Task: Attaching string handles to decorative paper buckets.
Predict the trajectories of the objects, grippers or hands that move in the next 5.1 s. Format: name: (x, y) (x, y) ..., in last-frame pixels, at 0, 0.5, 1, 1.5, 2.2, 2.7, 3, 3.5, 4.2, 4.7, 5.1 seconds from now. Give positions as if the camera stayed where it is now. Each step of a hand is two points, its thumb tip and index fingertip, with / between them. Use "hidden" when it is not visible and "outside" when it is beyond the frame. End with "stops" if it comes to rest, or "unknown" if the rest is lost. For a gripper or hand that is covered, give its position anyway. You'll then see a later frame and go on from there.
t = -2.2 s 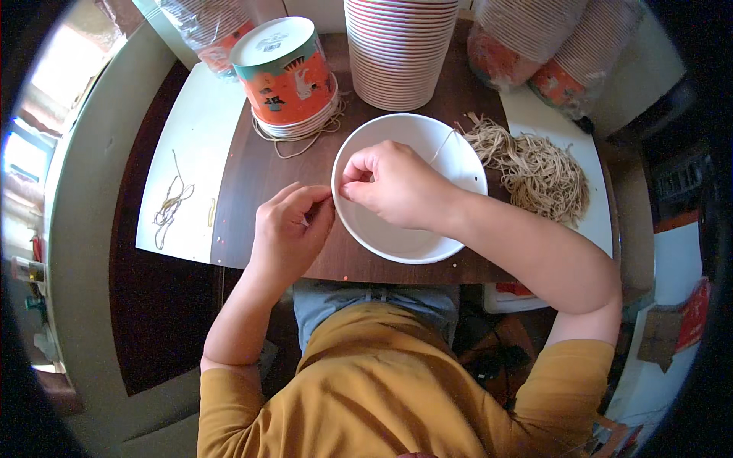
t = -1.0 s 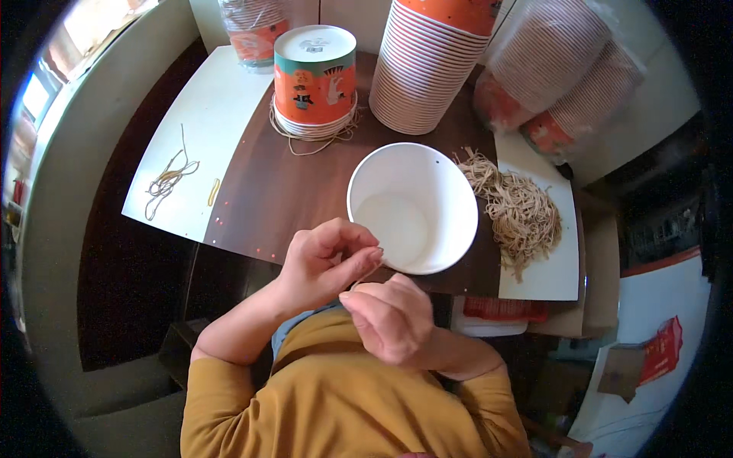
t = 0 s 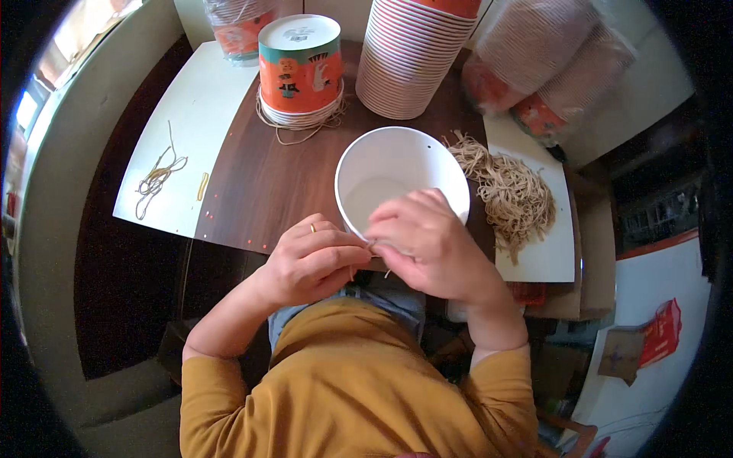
orange and teal paper bucket: (400, 189) (393, 192) (326, 164) (323, 165) (320, 165) (317, 151) (332, 150) (331, 147) (302, 147) (308, 164) (367, 191)
piece of tan twine: (370, 248) (351, 264) (326, 249) (330, 242) (322, 248) (323, 247) (316, 227) (309, 227) (308, 228) (304, 255) (311, 194)
left hand: (355, 264)/(364, 255) (351, 256)/(345, 250) (328, 238)/(321, 235) (320, 243)/(320, 229) (318, 243)/(312, 237) (309, 241)/(307, 234) (310, 233)/(310, 228) (307, 230)/(306, 226) (299, 235)/(304, 233) (264, 271)/(277, 278) (151, 169)/(169, 165)
right hand: (387, 249)/(382, 233) (372, 263)/(372, 252) (344, 237)/(328, 228) (349, 230)/(329, 223) (353, 225)/(335, 227) (359, 220)/(362, 212) (339, 227)/(338, 211) (320, 222)/(321, 210) (320, 227)/(313, 211) (334, 231)/(330, 227) (442, 221)/(441, 213)

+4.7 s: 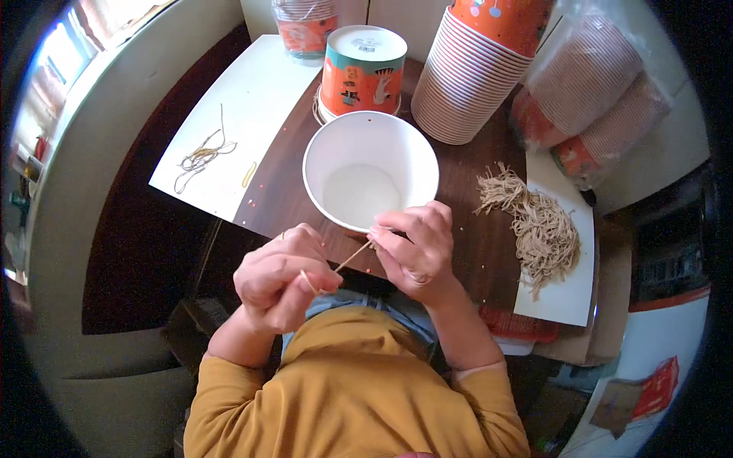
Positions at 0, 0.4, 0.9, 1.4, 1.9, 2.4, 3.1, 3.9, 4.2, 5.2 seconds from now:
orange and teal paper bucket: (369, 173) (416, 208) (426, 213) (426, 213) (426, 213) (439, 228) (441, 232) (436, 222) (432, 206) (413, 190)
piece of tan twine: (350, 258) (366, 201) (386, 155) (414, 177) (439, 224) (431, 243) (392, 200) (401, 206) (385, 221) (392, 219)
left hand: (316, 266)/(325, 275) (210, 146)/(229, 146) (411, 167)/(419, 150) (388, 158)/(388, 147) (394, 165)/(397, 146) (383, 199)/(385, 181) (376, 201)/(381, 192) (361, 201)/(362, 199) (344, 215)/(347, 223) (366, 230)/(364, 228)
right hand: (378, 241)/(377, 236) (478, 247)/(479, 240) (405, 168)/(373, 145) (435, 186)/(433, 175) (411, 166)/(406, 169) (405, 191)/(408, 196) (398, 198)/(401, 207) (380, 216)/(396, 197) (417, 272)/(421, 236) (416, 247)/(420, 243)

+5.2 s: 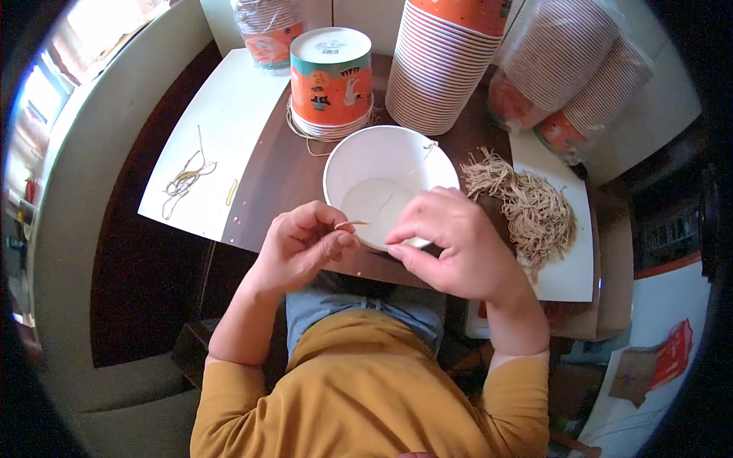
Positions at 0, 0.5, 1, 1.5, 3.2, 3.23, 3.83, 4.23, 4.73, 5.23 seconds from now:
orange and teal paper bucket: (389, 188) (395, 177) (384, 186) (341, 173) (302, 175) (302, 176) (322, 164) (314, 162) (323, 186) (296, 116)
piece of tan twine: (372, 220) (353, 226) (368, 225) (341, 234) (309, 184) (308, 184) (321, 209) (312, 207) (296, 234) hidden
left hand: (347, 235)/(346, 232) (353, 241)/(352, 235) (342, 250)/(344, 243) (332, 245)/(327, 240) (304, 247)/(299, 244) (303, 247)/(298, 244) (306, 227)/(306, 228) (304, 229)/(302, 229) (277, 246)/(280, 249) (231, 138)/(257, 114)
right hand: (399, 246)/(403, 242) (369, 235)/(370, 225) (369, 265)/(369, 257) (358, 247)/(357, 236) (340, 229)/(326, 231) (339, 228)/(325, 230) (344, 235)/(347, 216) (315, 234)/(324, 225) (365, 202)/(366, 155) (376, 134)/(357, 87)

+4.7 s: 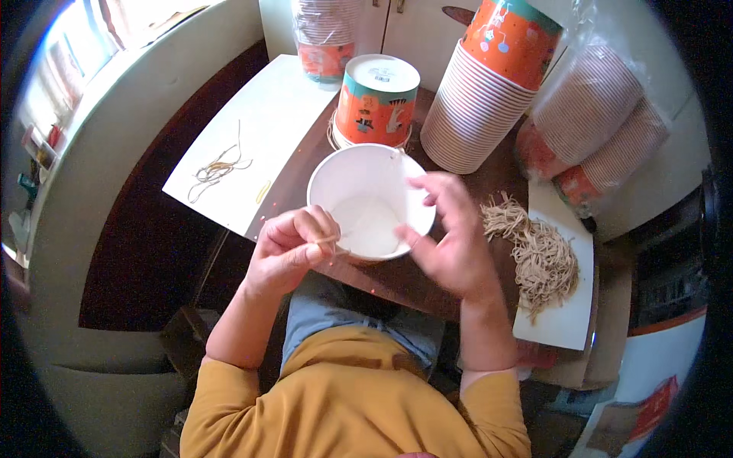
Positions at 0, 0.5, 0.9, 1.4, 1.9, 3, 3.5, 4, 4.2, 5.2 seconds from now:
orange and teal paper bucket: (370, 204) (355, 133) (389, 53) (381, 96) (387, 87) stops
orange and teal paper bucket: (512, 41) (512, 41) (512, 41) (512, 41) (520, 31) (405, 193) (398, 191) (408, 203) stops
piece of tan twine: hidden hidden hidden hidden hidden hidden hidden (507, 210) (532, 199) (435, 163)
left hand: (321, 250)/(321, 254) (291, 139)/(313, 121) (378, 82)/(333, 19) (372, 121)/(341, 76) (473, 141)/(461, 92) (378, 240)/(380, 231) (378, 244)/(391, 233) (389, 266)/(401, 251) (401, 259)/(413, 239) (429, 172)/(427, 168)
right hand: (404, 226)/(414, 184) (429, 167)/(422, 122) (413, 72)/(437, 35) (464, 87)/(477, 69) (537, 10)/(549, 5) (491, 235)/(492, 231) (527, 227)/(527, 225) (513, 209)/(513, 205) (528, 177)/(530, 176) (444, 169)/(444, 164)

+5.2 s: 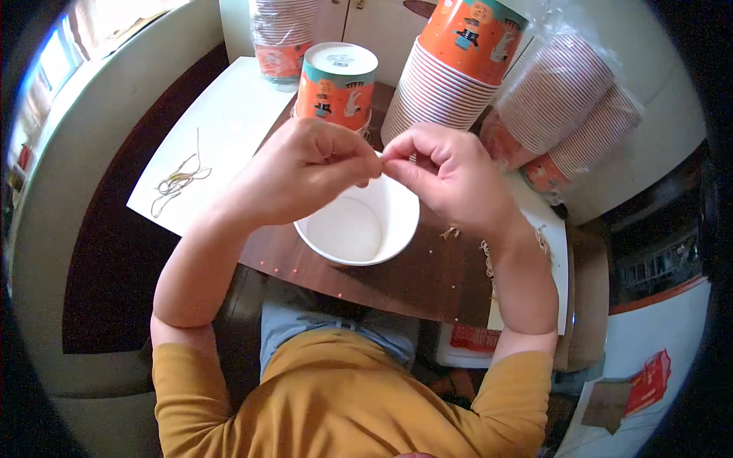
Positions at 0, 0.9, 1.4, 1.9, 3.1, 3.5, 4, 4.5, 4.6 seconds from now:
orange and teal paper bucket: (357, 218) (390, 238) (390, 239) (391, 241) (395, 243) (396, 247) (393, 248) (403, 227) (408, 218)
piece of tan twine: (381, 164) (372, 208) (355, 205) (355, 203) (347, 204) (346, 209) (346, 214) (351, 226) (340, 223)
left hand: (375, 174)/(373, 169) (346, 209)/(347, 198) (330, 202)/(341, 203) (334, 205)/(343, 200) (335, 211)/(342, 201) (335, 217)/(340, 209) (323, 213)/(328, 213) (309, 211)/(315, 217) (310, 212)/(316, 217)
right hand: (390, 169)/(390, 163) (389, 210)/(391, 205) (368, 210)/(373, 213) (369, 201)/(372, 208) (358, 207)/(352, 208) (354, 213)/(354, 215) (358, 216)/(361, 218) (383, 297)/(379, 249) (397, 279)/(396, 256)

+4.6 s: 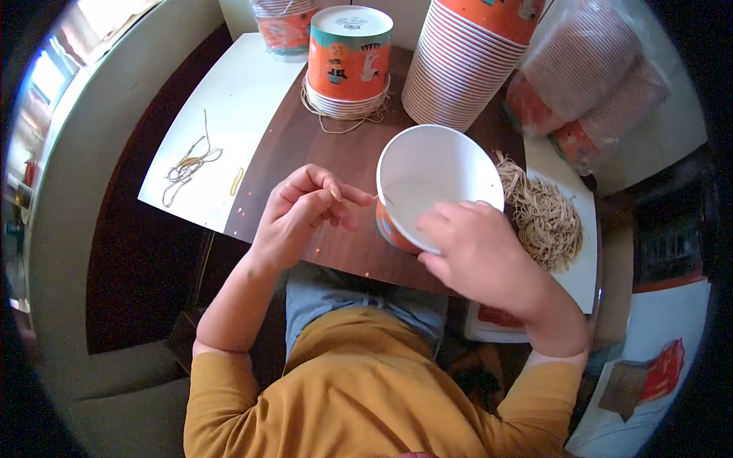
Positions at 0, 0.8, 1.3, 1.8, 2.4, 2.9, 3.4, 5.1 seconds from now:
orange and teal paper bucket: (438, 189) (427, 174) (430, 170) (426, 174) (426, 169) (425, 169) (427, 157) (356, 143)
piece of tan twine: (364, 198) (384, 249) (379, 279) (376, 251) (388, 260) (390, 260) (394, 259) (357, 217)
left hand: (330, 188)/(337, 192) (382, 235)/(397, 202) (383, 206)/(392, 163) (370, 192)/(394, 174) (386, 242)/(404, 224) (382, 246)/(401, 224) (395, 237)/(409, 203) (351, 214)/(340, 200)
right hand: (428, 257)/(427, 232) (381, 292)/(387, 271) (373, 247)/(375, 232) (381, 253)/(373, 241) (415, 250)/(419, 236) (406, 257)/(411, 239) (405, 242)/(409, 235) (366, 224)/(366, 217)

